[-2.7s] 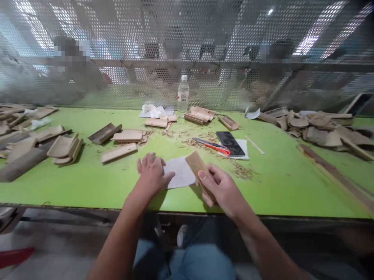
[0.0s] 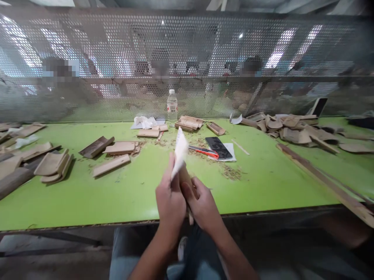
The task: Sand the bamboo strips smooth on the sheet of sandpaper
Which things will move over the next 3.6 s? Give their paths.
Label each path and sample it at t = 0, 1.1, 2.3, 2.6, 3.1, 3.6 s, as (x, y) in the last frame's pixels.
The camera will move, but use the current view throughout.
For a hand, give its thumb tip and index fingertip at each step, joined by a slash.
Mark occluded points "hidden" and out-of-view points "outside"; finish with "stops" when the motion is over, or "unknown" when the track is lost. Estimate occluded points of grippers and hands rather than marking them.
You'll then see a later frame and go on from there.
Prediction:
sheet of sandpaper: (180, 154) (161, 165) (198, 169) (193, 169) (198, 171) (202, 174)
left hand: (182, 180)/(177, 162) (159, 176)/(165, 188) (181, 189)/(182, 165) (179, 191)/(179, 164) (180, 194)/(184, 165) (183, 198)/(193, 168)
right hand: (183, 183)/(186, 191) (182, 194)/(185, 186) (182, 187)/(177, 189) (180, 187)/(174, 191) (179, 191)/(173, 189) unknown

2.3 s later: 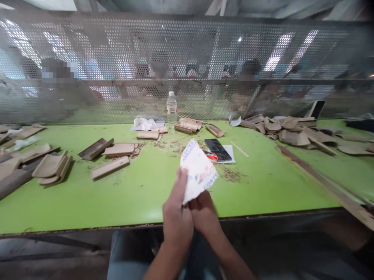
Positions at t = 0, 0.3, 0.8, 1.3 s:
left hand: (180, 190)/(181, 166) (178, 193)/(178, 165) (179, 196)/(183, 166) (182, 199)/(191, 169)

